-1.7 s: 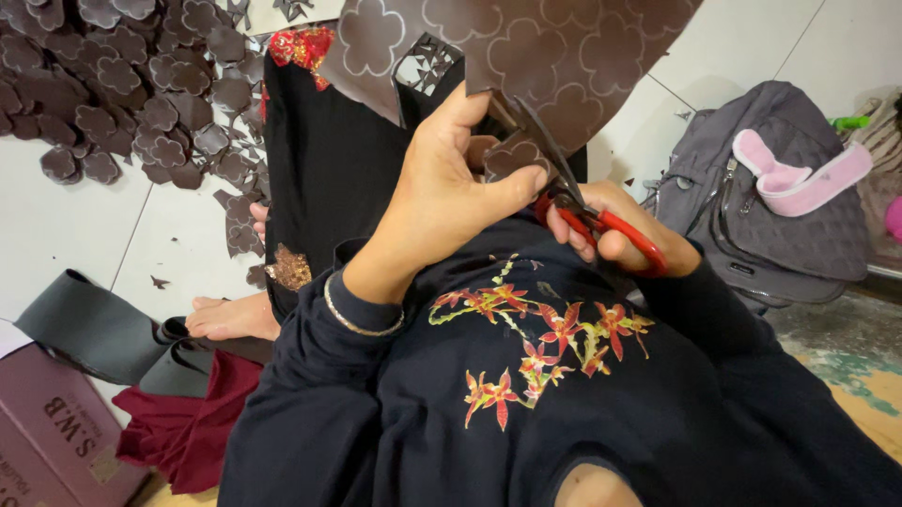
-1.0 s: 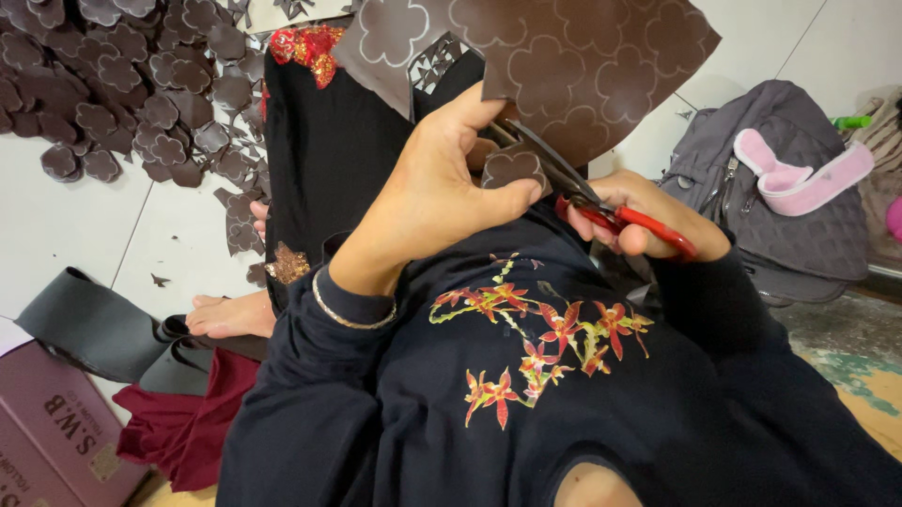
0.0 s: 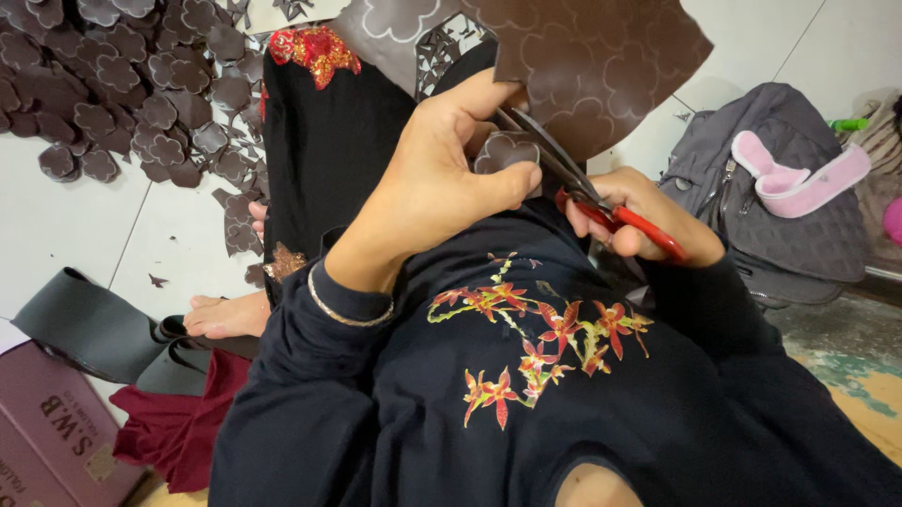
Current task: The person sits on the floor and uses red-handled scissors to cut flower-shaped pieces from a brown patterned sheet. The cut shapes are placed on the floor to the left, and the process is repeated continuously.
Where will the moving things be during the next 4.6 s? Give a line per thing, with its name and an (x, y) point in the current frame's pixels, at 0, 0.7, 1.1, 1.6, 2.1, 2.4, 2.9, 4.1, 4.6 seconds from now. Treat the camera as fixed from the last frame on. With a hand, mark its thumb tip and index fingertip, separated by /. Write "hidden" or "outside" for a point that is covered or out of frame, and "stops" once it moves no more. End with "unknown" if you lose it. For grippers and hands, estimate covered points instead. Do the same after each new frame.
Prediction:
brown flower-patterned sheet: (578, 56) (551, 36) (577, 57) (589, 67) (593, 67) (596, 67) (588, 64) stops
brown flower-shaped cutout: (507, 156) (512, 133) (507, 153) (499, 155) (501, 152) (500, 151) (500, 146) (493, 144) (492, 145)
left hand: (535, 173)/(555, 89) (542, 142)/(544, 72) (535, 168)/(557, 96) (528, 179)/(553, 126) (525, 178)/(540, 116) (525, 177)/(545, 108) (523, 167)/(552, 103) (512, 166)/(514, 113) (509, 172)/(522, 109)
right hand: (639, 245)/(592, 234) (614, 242)/(568, 226) (628, 249)/(578, 233) (637, 254)/(608, 240) (638, 255)/(588, 243) (645, 259)/(589, 243) (629, 255)/(587, 237) (624, 250)/(601, 239) (605, 244)/(594, 246)

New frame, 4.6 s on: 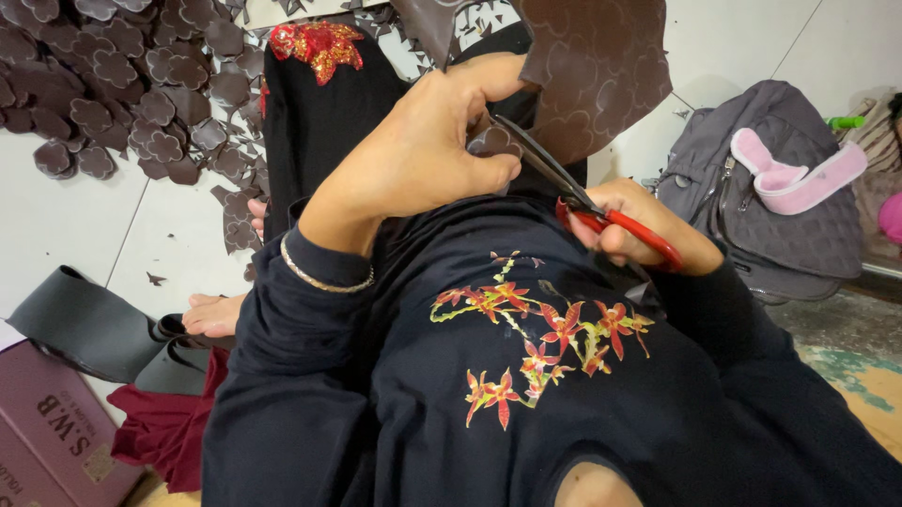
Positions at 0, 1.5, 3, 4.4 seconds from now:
red-handled scissors: (592, 207) (581, 200) (571, 192) (549, 174)
brown flower-patterned sheet: (586, 62) (599, 62) (598, 47) outside
left hand: (510, 169)/(523, 106) (511, 170)/(561, 68) (493, 166)/(532, 36) unknown
right hand: (606, 242)/(594, 243) (628, 235)/(571, 248) (593, 215)/(580, 234) (540, 188)/(546, 208)

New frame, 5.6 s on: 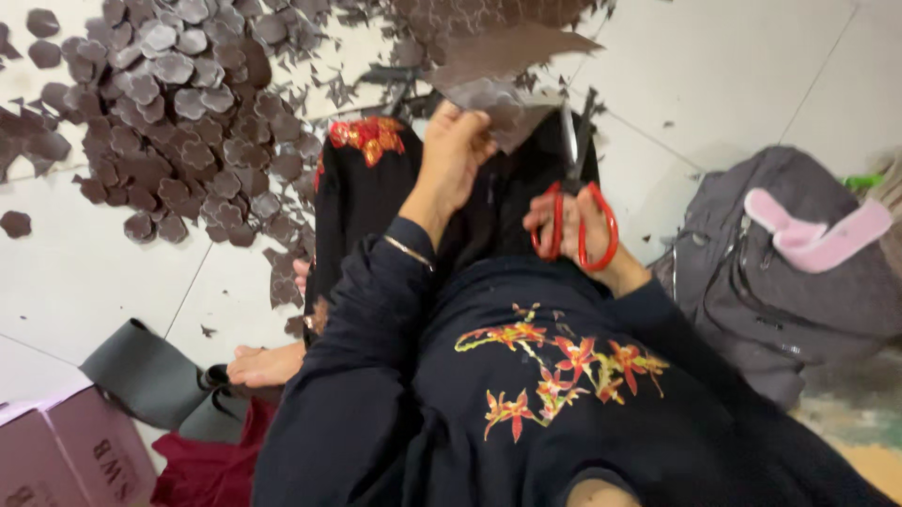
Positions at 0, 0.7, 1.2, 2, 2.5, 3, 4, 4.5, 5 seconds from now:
red-handled scissors: (572, 189) (604, 140) (600, 122) (546, 179) (543, 177) (546, 176) (561, 177) (575, 184) (579, 191)
brown flower-patterned sheet: (500, 73) (512, 131) (481, 84) (432, 85) (432, 94) (433, 98) (438, 98) (442, 100) (455, 104)
left hand: (491, 99)/(489, 78) (526, 178)/(533, 160) (514, 134)/(525, 133) (488, 113)/(503, 107) (487, 115)/(503, 107) (485, 113)/(501, 109) (486, 109)/(501, 108) (488, 114)/(499, 116) (495, 121)/(508, 125)
right hand: (585, 172)/(522, 195) (549, 171)/(556, 138) (560, 159)/(564, 128) (529, 181)/(508, 191) (528, 176)/(504, 187) (544, 180)/(519, 195) (560, 181)/(553, 213) (576, 191)/(576, 224) (590, 198)/(578, 234)

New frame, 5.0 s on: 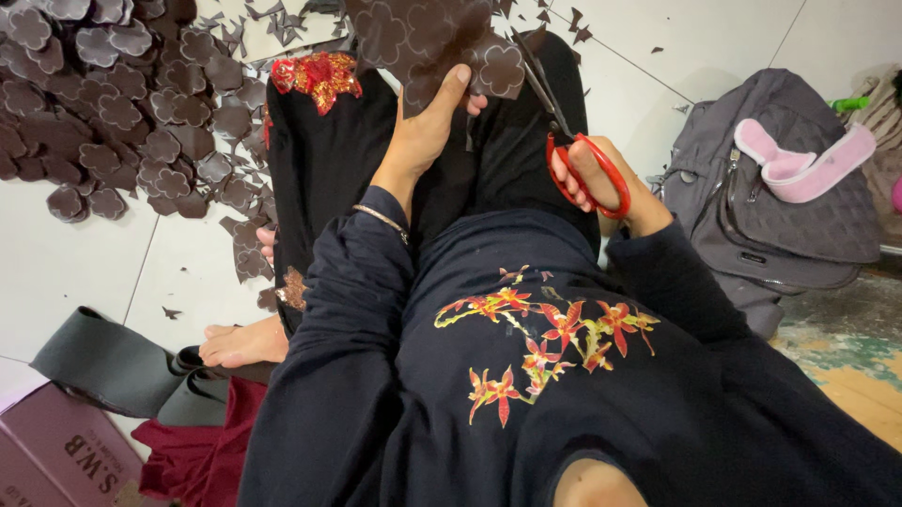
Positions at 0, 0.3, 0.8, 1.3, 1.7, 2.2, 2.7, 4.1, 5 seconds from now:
red-handled scissors: (564, 132) (566, 132) (536, 149) (517, 137) (516, 134) (513, 132) (511, 131) (509, 127) (505, 128)
brown flower-patterned sheet: (423, 37) (420, 38) (396, 34) (405, 41) (403, 42) (402, 44) (401, 47) (400, 45) (408, 44)
left hand: (470, 55)/(485, 60) (470, 51)/(484, 56) (454, 40)/(459, 23) (469, 52)/(477, 46) (468, 53)/(475, 47) (469, 55)/(469, 50) (469, 56)/(469, 49) (469, 57)/(470, 63) (477, 61)/(477, 59)
right hand: (577, 140)/(562, 179) (583, 137)/(571, 181) (539, 160)/(513, 181) (505, 152)/(497, 161) (517, 151)/(497, 163) (521, 146)/(493, 167) (520, 140)/(501, 167) (527, 128)/(506, 174) (534, 122)/(506, 177)

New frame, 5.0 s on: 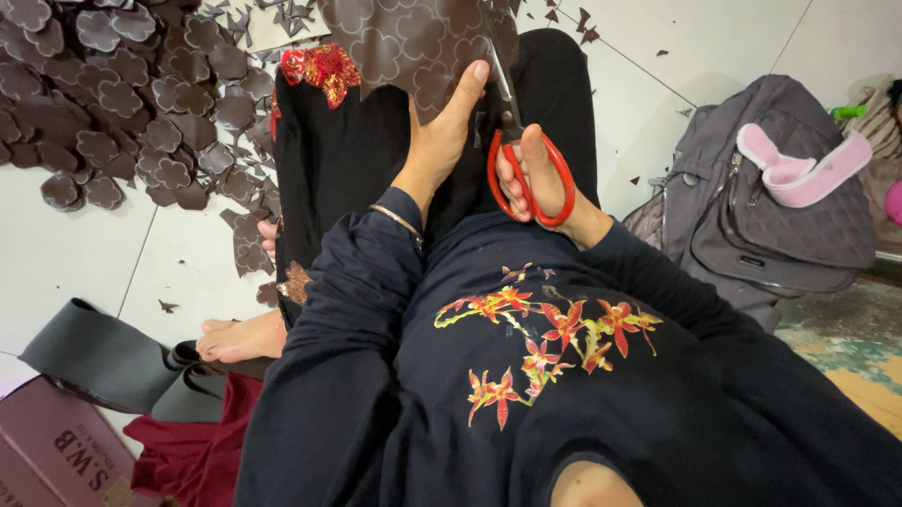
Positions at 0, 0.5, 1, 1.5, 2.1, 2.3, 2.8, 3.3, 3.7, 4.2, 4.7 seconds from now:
red-handled scissors: (510, 127) (515, 127) (519, 128) (524, 126) (520, 135) (548, 134) (608, 95) (619, 99) (581, 114) (553, 151) (544, 143)
brown flower-patterned sheet: (416, 39) (430, 38) (431, 36) (440, 37) (410, 31) (409, 33) (528, 87) (554, 68) (517, 28) (526, 34) (534, 38)
brown flower-shaped cutout: hidden hidden hidden hidden hidden (500, 27) (504, 156) (523, 119) (488, 87) stops
left hand: (485, 58)/(485, 57) (494, 67)/(495, 51) (490, 65)/(490, 44) (487, 67)/(485, 34) (458, 43)/(470, 16) (436, 46)/(454, 10) (490, 108)/(522, 103) (530, 116)/(541, 77) (512, 67)/(513, 30) (518, 72)/(516, 26) (522, 82)/(509, 6)
right hand: (541, 121)/(510, 176) (559, 114)/(507, 173) (567, 109)/(518, 179) (582, 103)/(516, 176) (572, 119)/(500, 187) (566, 139)/(529, 182) (568, 113)/(558, 126) (566, 91)/(583, 88) (568, 131)/(559, 150) (549, 178)/(548, 184) (542, 159)/(533, 178)

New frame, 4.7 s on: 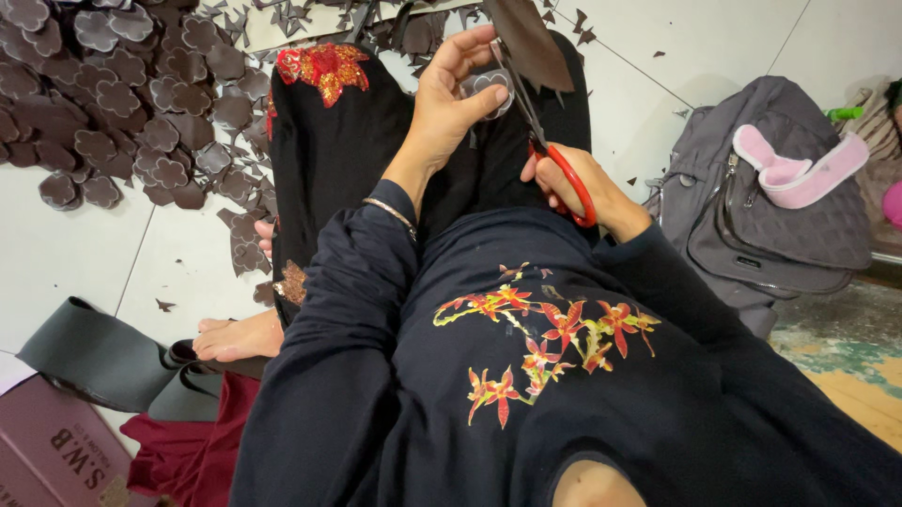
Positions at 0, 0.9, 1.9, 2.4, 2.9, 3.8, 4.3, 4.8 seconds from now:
red-handled scissors: (541, 144) (556, 142) (540, 141) (541, 143) (549, 146) (559, 147) (553, 148) (547, 144)
right hand: (539, 159)/(530, 179) (557, 150)/(555, 180) (532, 162)/(523, 168) (545, 157)/(538, 178) (554, 163)/(548, 183) (553, 158)/(561, 183) (545, 167)/(536, 173) (548, 161)/(540, 178)

